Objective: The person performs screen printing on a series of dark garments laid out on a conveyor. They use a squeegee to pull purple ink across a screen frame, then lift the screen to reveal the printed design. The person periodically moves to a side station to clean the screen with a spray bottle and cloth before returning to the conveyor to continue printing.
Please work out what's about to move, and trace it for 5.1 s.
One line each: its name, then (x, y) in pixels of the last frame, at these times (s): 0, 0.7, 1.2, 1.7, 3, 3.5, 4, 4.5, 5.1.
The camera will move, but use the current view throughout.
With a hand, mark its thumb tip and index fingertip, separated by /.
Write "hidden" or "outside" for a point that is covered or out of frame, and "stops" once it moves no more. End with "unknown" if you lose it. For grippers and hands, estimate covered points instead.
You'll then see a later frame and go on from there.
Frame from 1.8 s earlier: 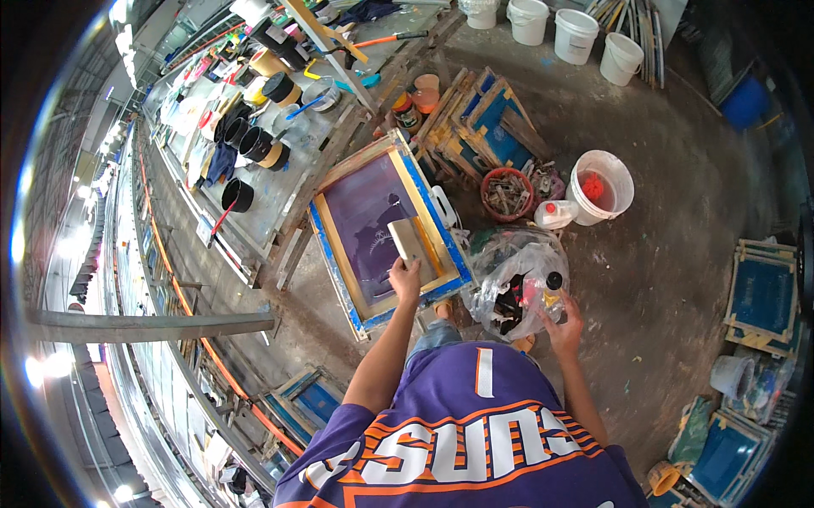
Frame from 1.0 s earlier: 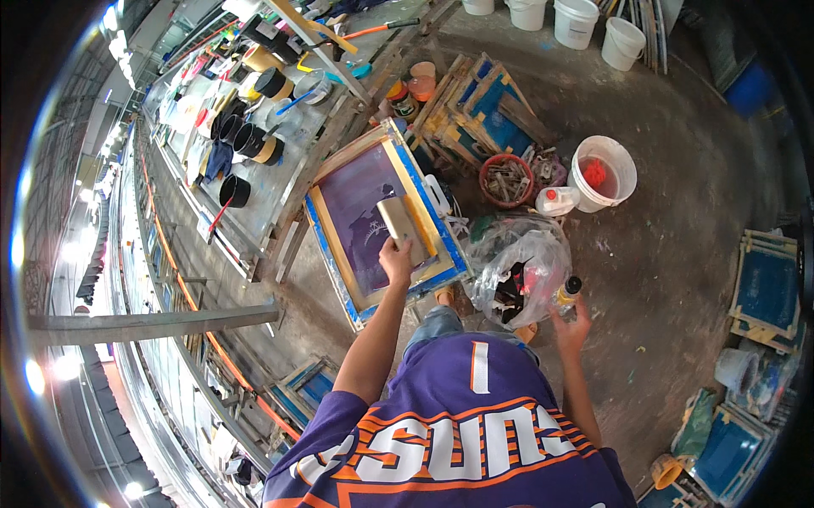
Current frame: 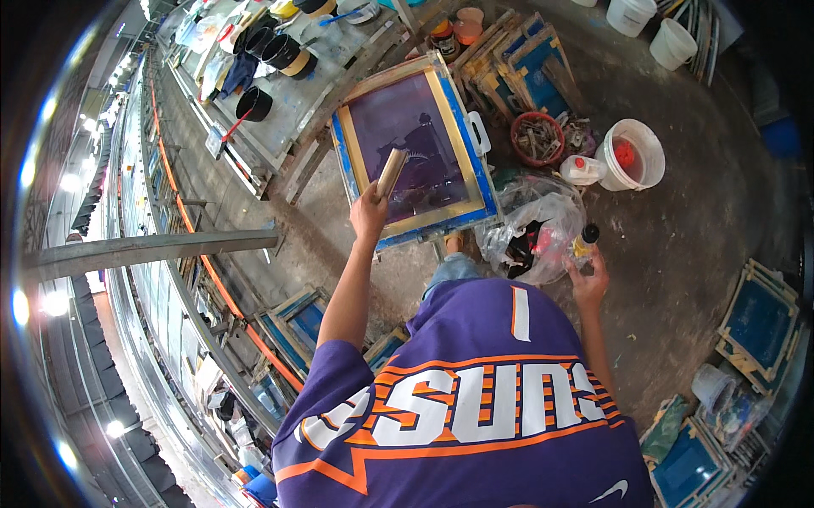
wooden squeegee with orange blade: (390, 174) (422, 217) (430, 170) (385, 189) (380, 197) (443, 177) (426, 177) (373, 192) (401, 199)
clear plastic bottle with black cap and yellow label: (584, 248) (572, 239) (577, 250) (496, 201) (470, 202) (573, 215) (583, 228) stops
left hand: (384, 198)/(378, 183) (397, 228)/(408, 212) (434, 184)/(429, 178) (389, 205)/(383, 203) (389, 209)/(380, 204) (445, 194)/(439, 189) (431, 193)/(423, 186) (379, 203)/(372, 201) (399, 226)/(391, 206)
right hand: (568, 260)/(588, 243) (556, 254)/(578, 234) (567, 264)/(586, 242) (515, 217)/(509, 183) (490, 215)/(489, 187) (567, 229)/(585, 207) (572, 243)/(593, 222) (577, 250)/(598, 229) (578, 248)/(598, 225)

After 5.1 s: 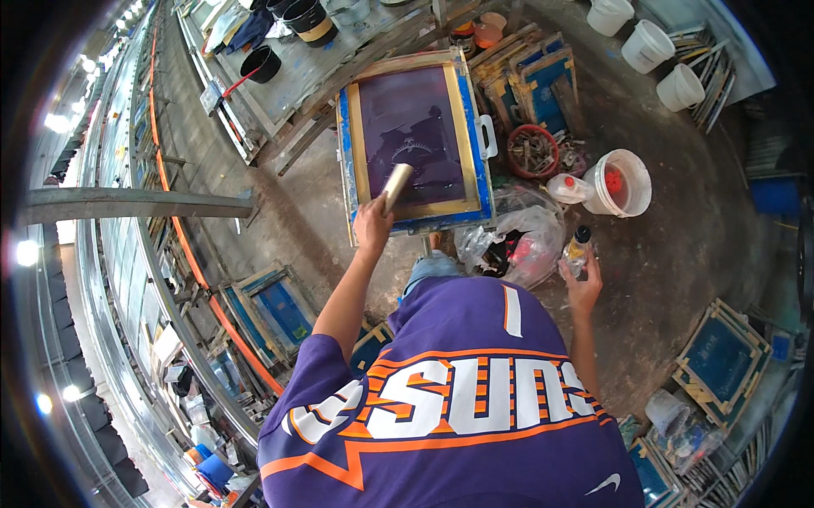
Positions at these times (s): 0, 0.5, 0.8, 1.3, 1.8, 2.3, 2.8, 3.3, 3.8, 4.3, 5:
wooden squeegee with orange blade: (396, 188) (422, 202) (379, 185) (418, 178) (421, 176) (390, 191) (381, 185) (384, 186) (393, 186) (372, 233) (140, 249)
clear plastic bottle with black cap and yellow label: (577, 250) (562, 250) (566, 263) (572, 253) (520, 168) (316, 52) (296, 46) (295, 53) stops
wooden screen frame with purple mesh and blue tape: (411, 138) (411, 138) (411, 138) (411, 138) (411, 138) (411, 138) (411, 138) (411, 138) (425, 153) (405, 226) (154, 202)
left hand: (389, 215)/(385, 193) (392, 206)/(408, 195) (381, 201)/(375, 190) (418, 193)/(412, 187) (423, 195)/(415, 189) (383, 203)/(378, 208) (367, 192)/(369, 191) (369, 193)/(370, 195) (374, 191)/(382, 195) (338, 231)/(362, 230) (130, 264)/(138, 256)
right hand: (564, 263)/(586, 245) (549, 263)/(571, 245) (553, 275)/(575, 259) (558, 264)/(580, 247) (513, 193)/(529, 159) (319, 73)/(332, 53) (314, 68)/(322, 43) (534, 192)/(532, 202) (528, 205)/(529, 220) (569, 333)/(540, 314) (225, 181)/(235, 180)

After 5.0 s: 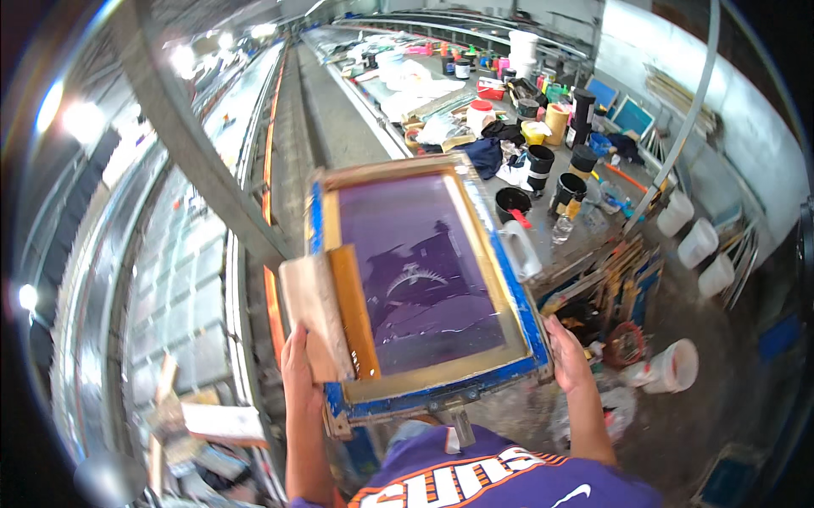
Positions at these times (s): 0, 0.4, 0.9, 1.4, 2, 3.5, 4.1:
wooden squeegee with orange blade: (329, 315) (277, 267) (269, 194) (271, 164) (282, 112) (272, 81) (262, 83)
wooden screen frame with purple mesh and blue tape: (417, 279) (356, 223) (341, 162) (324, 130) (319, 93) (292, 68) (281, 69)
left hand: (298, 324)/(313, 320) (252, 274)/(265, 274) (256, 191)/(255, 199) (260, 160)/(260, 173) (273, 112)/(275, 117) (267, 80)/(267, 84) (259, 81)/(259, 86)
right hand: (554, 318)/(533, 317) (459, 239)/(458, 242) (403, 161)/(407, 171) (374, 125)/(377, 133) (359, 93)/(359, 98) (318, 63)/(317, 66) (301, 62)/(302, 66)

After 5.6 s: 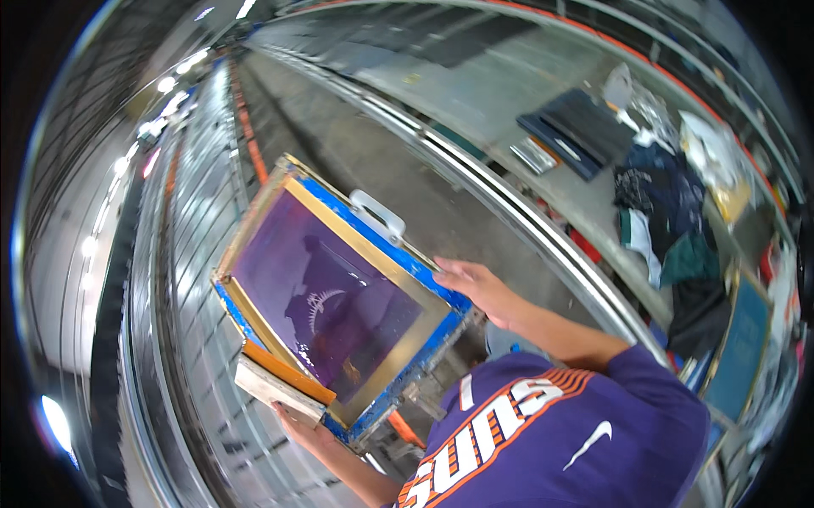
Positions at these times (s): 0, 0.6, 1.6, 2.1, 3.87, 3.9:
wooden squeegee with orange blade: (284, 384) (248, 244) (291, 87) (344, 49) (380, 69) (378, 68)
wooden screen frame with purple mesh and blue tape: (326, 298) (296, 190) (327, 67) (369, 44) (390, 55) (390, 55)
left hand: (271, 409)/(273, 397) (239, 250)/(242, 255) (280, 92)/(286, 91) (334, 49)/(341, 52) (376, 70)/(375, 70) (374, 70)/(373, 70)
right hand: (439, 276)/(436, 263) (338, 148)/(346, 152) (353, 60)/(369, 57) (399, 41)/(405, 46) (412, 57)/(420, 57) (412, 57)/(420, 57)

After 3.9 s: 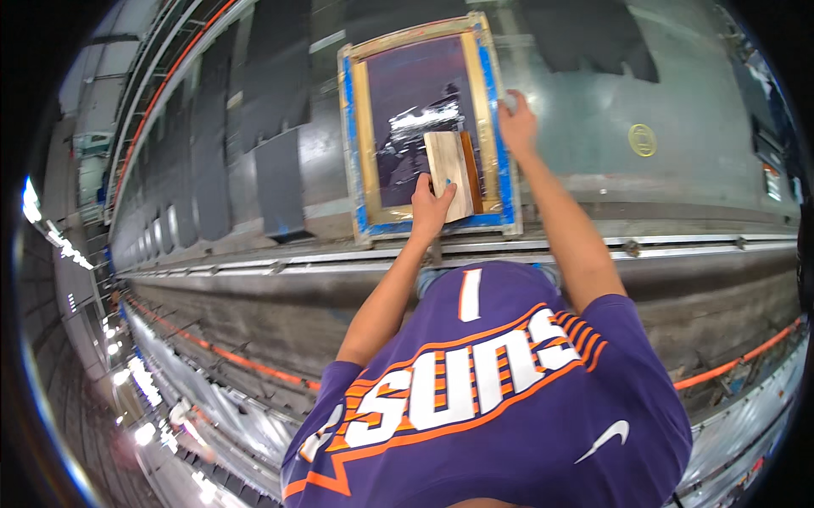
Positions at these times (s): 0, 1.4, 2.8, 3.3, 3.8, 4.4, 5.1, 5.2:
wooden squeegee with orange blade: (453, 174) (462, 185) (417, 137) (433, 188) (429, 147) (432, 195) (351, 217) (323, 223)
wooden screen frame with purple mesh and blue tape: (424, 127) (423, 123) (412, 130) (412, 130) (412, 130) (412, 130) (327, 151) (303, 163)
left hand: (454, 185)/(439, 183) (441, 171)/(461, 173) (395, 140)/(405, 122) (408, 201)/(420, 182) (407, 158)/(414, 142) (411, 212)/(419, 190) (339, 239)/(339, 215) (313, 243)/(313, 221)
right hand: (499, 103)/(510, 92) (496, 102)/(506, 92) (445, 94)/(448, 68) (475, 197)/(458, 176) (472, 154)/(457, 135) (512, 124)/(524, 109) (411, 96)/(415, 95) (377, 112)/(381, 110)

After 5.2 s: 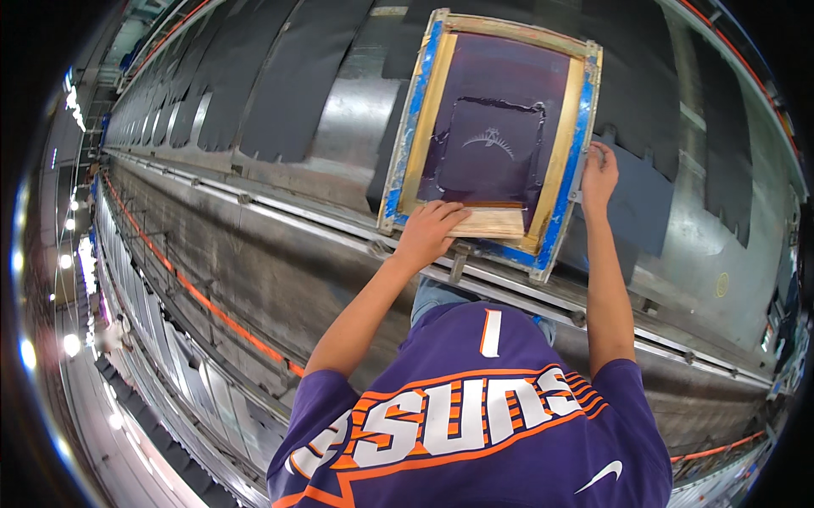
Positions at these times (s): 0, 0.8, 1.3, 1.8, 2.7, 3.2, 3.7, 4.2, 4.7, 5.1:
wooden squeegee with orange blade: (478, 221) (426, 197) (453, 128) (460, 99) (433, 193) (316, 173) (278, 181) (308, 95) (290, 143) (313, 90)
wooden screen frame with purple mesh and blue tape: (492, 138) (447, 133) (446, 127) (446, 127) (446, 136) (334, 109) (312, 111) (304, 108) stops
left hand: (447, 236)/(467, 212) (396, 196)/(418, 182) (423, 129)/(440, 118) (434, 101)/(443, 94) (405, 205)/(423, 187) (296, 184)/(307, 163) (263, 186)/(275, 171) (291, 96)/(300, 90) (274, 147)/(285, 135) (298, 93)/(307, 83)
right hand: (593, 147)/(591, 146) (540, 143)/(547, 141) (484, 147)/(481, 126) (494, 115)/(492, 100) (545, 143)/(548, 142) (412, 101)/(418, 98) (376, 106)/(383, 101) (308, 93)/(318, 73) (306, 159)/(305, 139) (329, 96)/(328, 84)

